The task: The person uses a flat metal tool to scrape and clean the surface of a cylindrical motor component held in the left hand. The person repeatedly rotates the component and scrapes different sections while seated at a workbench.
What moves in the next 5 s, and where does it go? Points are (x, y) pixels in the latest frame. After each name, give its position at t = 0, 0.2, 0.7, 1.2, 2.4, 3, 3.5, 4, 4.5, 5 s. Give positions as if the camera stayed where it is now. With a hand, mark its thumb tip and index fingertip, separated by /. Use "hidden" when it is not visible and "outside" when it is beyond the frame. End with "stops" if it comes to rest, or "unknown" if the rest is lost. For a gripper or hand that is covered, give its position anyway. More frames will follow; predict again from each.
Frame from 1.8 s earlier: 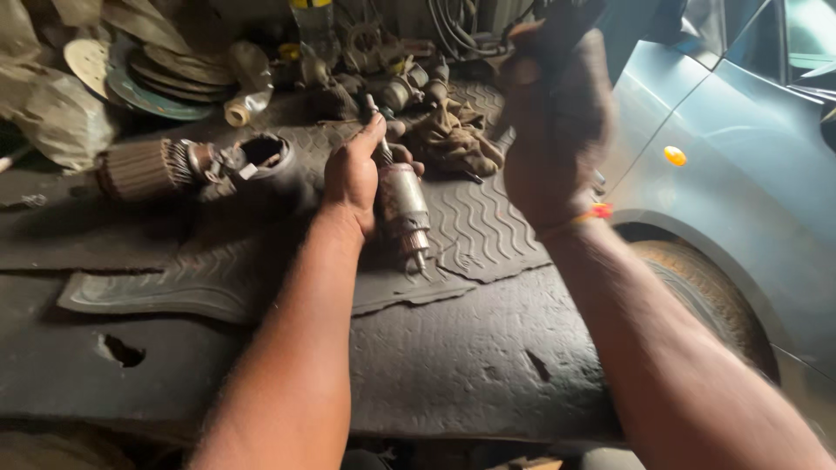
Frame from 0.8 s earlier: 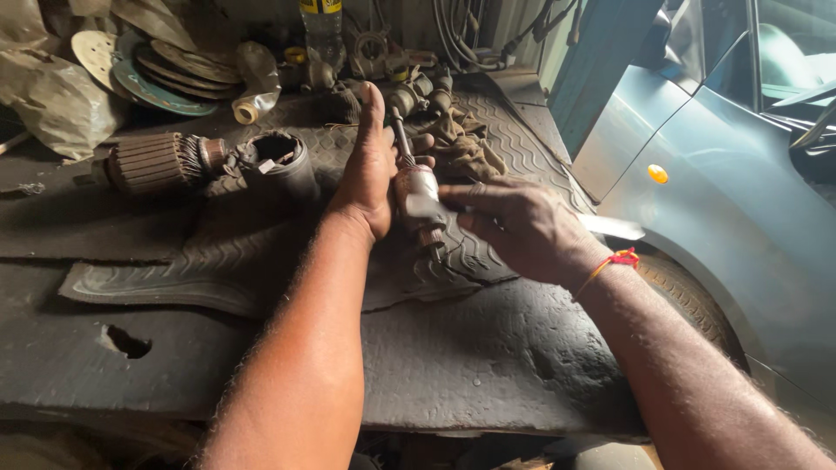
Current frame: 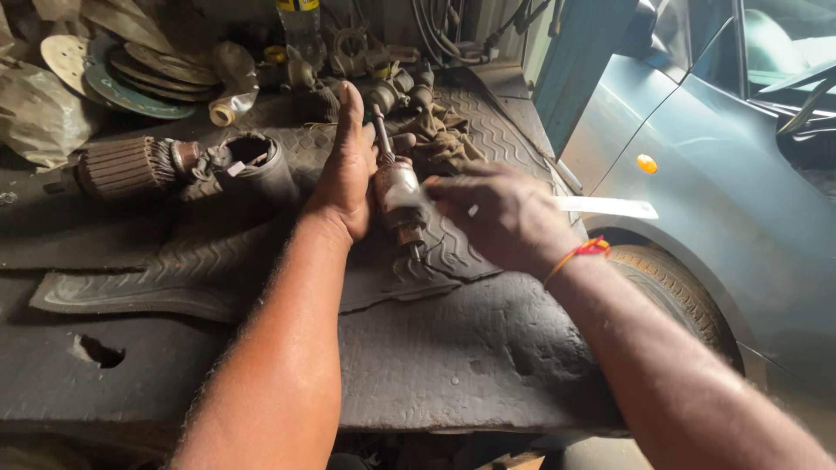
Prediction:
left hand: (339, 86)/(401, 101) (338, 89)/(398, 98) (348, 91)/(389, 90) (346, 82)/(410, 109) (394, 127)/(403, 129) (390, 119)/(401, 127) (393, 119)/(398, 130) (396, 123)/(390, 139) (389, 135)/(380, 148) (389, 134)/(388, 145)
right hand: (438, 203)/(430, 181) (435, 200)/(428, 177) (437, 192)/(433, 170) (431, 202)/(424, 176) (440, 197)/(434, 178) (439, 206)/(436, 191) (433, 209)/(432, 189) (434, 207)/(433, 189) (453, 189)/(447, 174) (450, 193)/(444, 183)

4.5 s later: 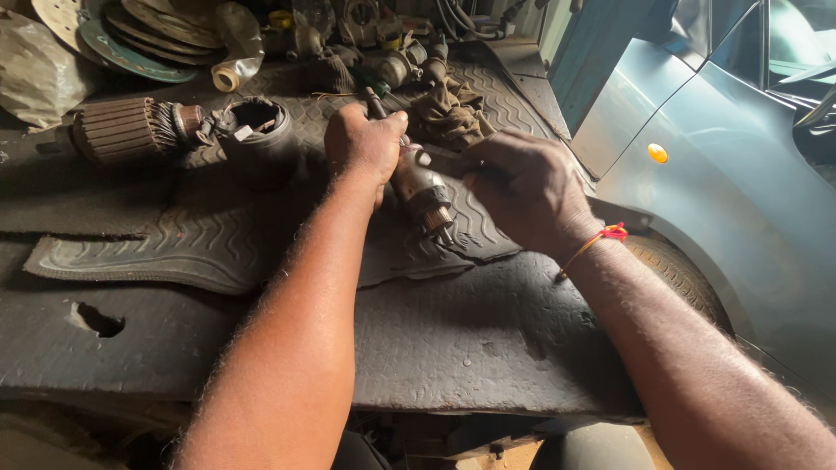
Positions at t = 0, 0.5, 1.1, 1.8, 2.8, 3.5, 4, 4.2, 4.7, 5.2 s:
small steel motor armature: (417, 175) (417, 173) (412, 166) (413, 165) (428, 155) (429, 161) (422, 168) stops
flat metal hacksaw blade: (536, 189) (543, 192) (552, 181) (558, 194) (577, 207) (574, 205) (590, 204) (612, 211) (612, 222) (609, 222)
left hand: (402, 117)/(392, 130) (402, 115)/(400, 127) (387, 97)/(354, 112) (372, 79)/(369, 92) (381, 72)/(380, 83) (344, 53)/(370, 84) (328, 59)/(360, 87) (330, 63)/(358, 90) (341, 68)/(358, 89) (341, 69)/(359, 90)
right hand: (469, 175)/(465, 159) (466, 179)/(462, 168) (500, 141)/(507, 139) (493, 154)/(499, 148) (495, 165)/(504, 154) (496, 161)/(501, 152) (486, 161)/(484, 140) (488, 172)/(490, 159) (477, 179)/(482, 172) (476, 186)/(477, 174)

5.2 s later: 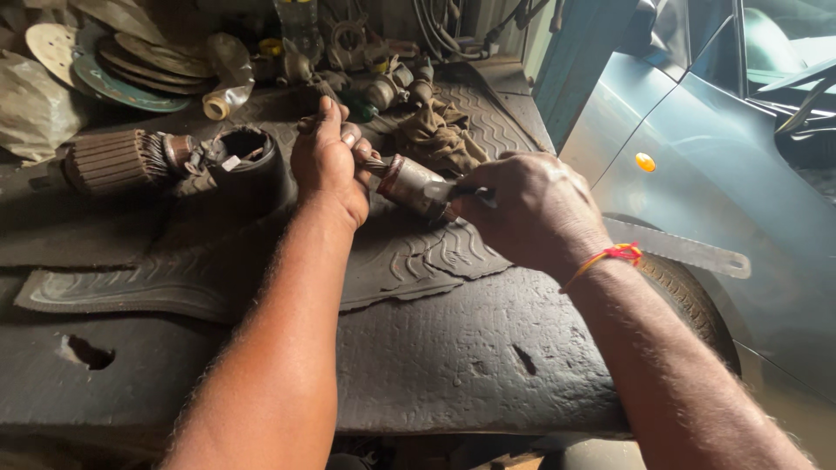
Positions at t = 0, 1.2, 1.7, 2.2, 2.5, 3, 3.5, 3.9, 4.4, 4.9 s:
small steel motor armature: (410, 184) (417, 177) (417, 171) (398, 207) (411, 212) (404, 210) (395, 199) (365, 233) (379, 236) (380, 235)
flat metal hacksaw blade: (594, 231) (609, 220) (555, 210) (526, 205) (515, 204) (537, 206) (537, 213) (539, 210) (539, 211) (532, 207)
left hand: (328, 91)/(346, 110) (336, 93)/(346, 113) (326, 93)/(346, 107) (372, 86)/(379, 115) (400, 123)/(404, 135) (393, 122)/(395, 141) (376, 128)/(382, 131) (347, 139)/(354, 147) (347, 127)/(352, 144) (344, 125)/(367, 144)
right hand: (462, 200)/(464, 188) (464, 200)/(469, 185) (447, 208)/(465, 172) (442, 191)/(455, 191) (434, 197)/(447, 187) (437, 188)/(456, 185) (452, 162)/(464, 157) (450, 163)/(461, 158) (443, 169)/(455, 165) (440, 167)/(454, 165)

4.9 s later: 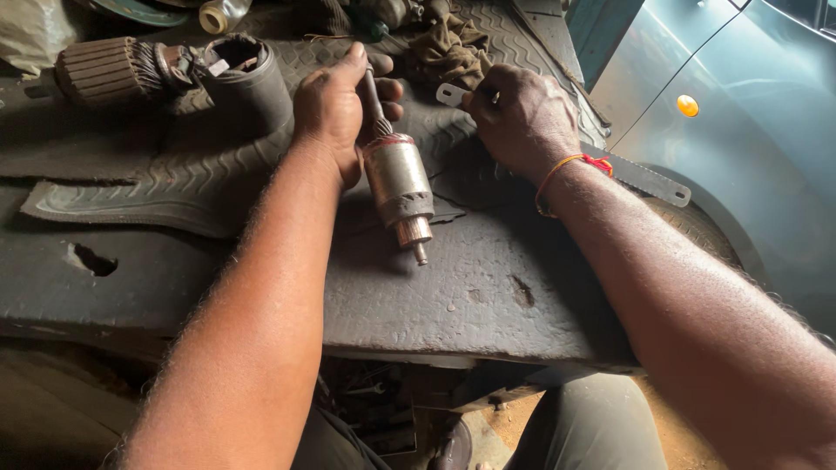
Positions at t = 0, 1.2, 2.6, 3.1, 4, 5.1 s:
flat metal hacksaw blade: (566, 146) (569, 147) (557, 210) (550, 196) (543, 199) (538, 200)
left hand: (360, 44)/(385, 69) (354, 52)/(385, 72) (360, 45)/(388, 68) (360, 37)/(384, 66) (381, 42)/(384, 64) (374, 44)/(387, 49)
right hand: (465, 97)/(480, 97) (466, 100)/(483, 95) (457, 261)/(454, 250) (457, 256)/(451, 243) (460, 259)/(446, 230) (458, 263)/(442, 232)

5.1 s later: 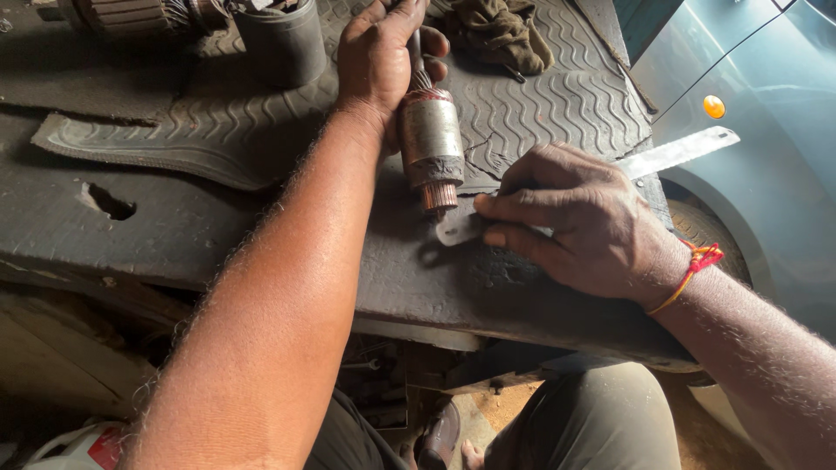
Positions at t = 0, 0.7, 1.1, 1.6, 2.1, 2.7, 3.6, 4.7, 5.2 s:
small steel motor armature: (431, 131) (429, 132) (428, 131) (430, 131) (432, 123) (408, 127) (388, 116) (395, 111) (393, 110)
flat metal hacksaw blade: (588, 181) (592, 181) (596, 180) (598, 180) (597, 179) (580, 181) (558, 173) (546, 176) (550, 162)
left hand: outside/(428, 4) (422, 0)/(426, 5) outside outside/(430, 15) outside/(412, 7) outside/(411, 9) outside (379, 5)/(377, 15) outside/(375, 10)
right hand: (491, 242)/(479, 207) (489, 243)/(479, 209) (490, 246)/(480, 212) (492, 243)/(485, 208) (493, 239)/(479, 207) (464, 243)/(455, 211) (454, 225)/(457, 194) (453, 213)/(458, 193) (452, 194)/(462, 181)

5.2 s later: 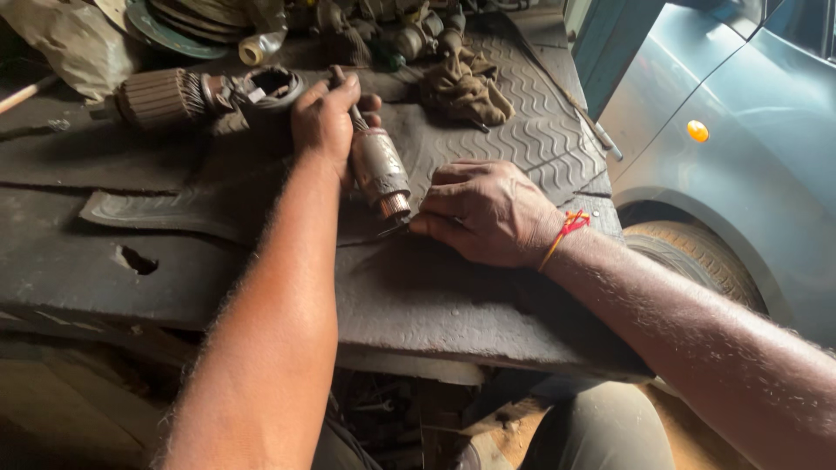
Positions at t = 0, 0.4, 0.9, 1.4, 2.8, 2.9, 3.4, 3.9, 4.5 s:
flat metal hacksaw blade: (496, 192) (501, 185) (494, 173) (486, 143) (495, 140) (500, 143) (501, 144) (489, 145) (479, 152)
left hand: (353, 77)/(356, 84) (354, 80)/(360, 89) (367, 94)/(365, 95) (344, 83)/(360, 85) (354, 69)/(371, 78) (356, 71)/(372, 80) (356, 68)/(374, 73) (374, 75)/(374, 84) (375, 77)/(377, 91)
right hand: (417, 225)/(426, 214) (416, 224)/(430, 215) (416, 203)/(424, 192) (412, 145)/(414, 140) (416, 141)/(423, 136) (410, 149)/(417, 140) (416, 154)/(420, 146) (408, 155)/(416, 145) (404, 152)/(416, 149)

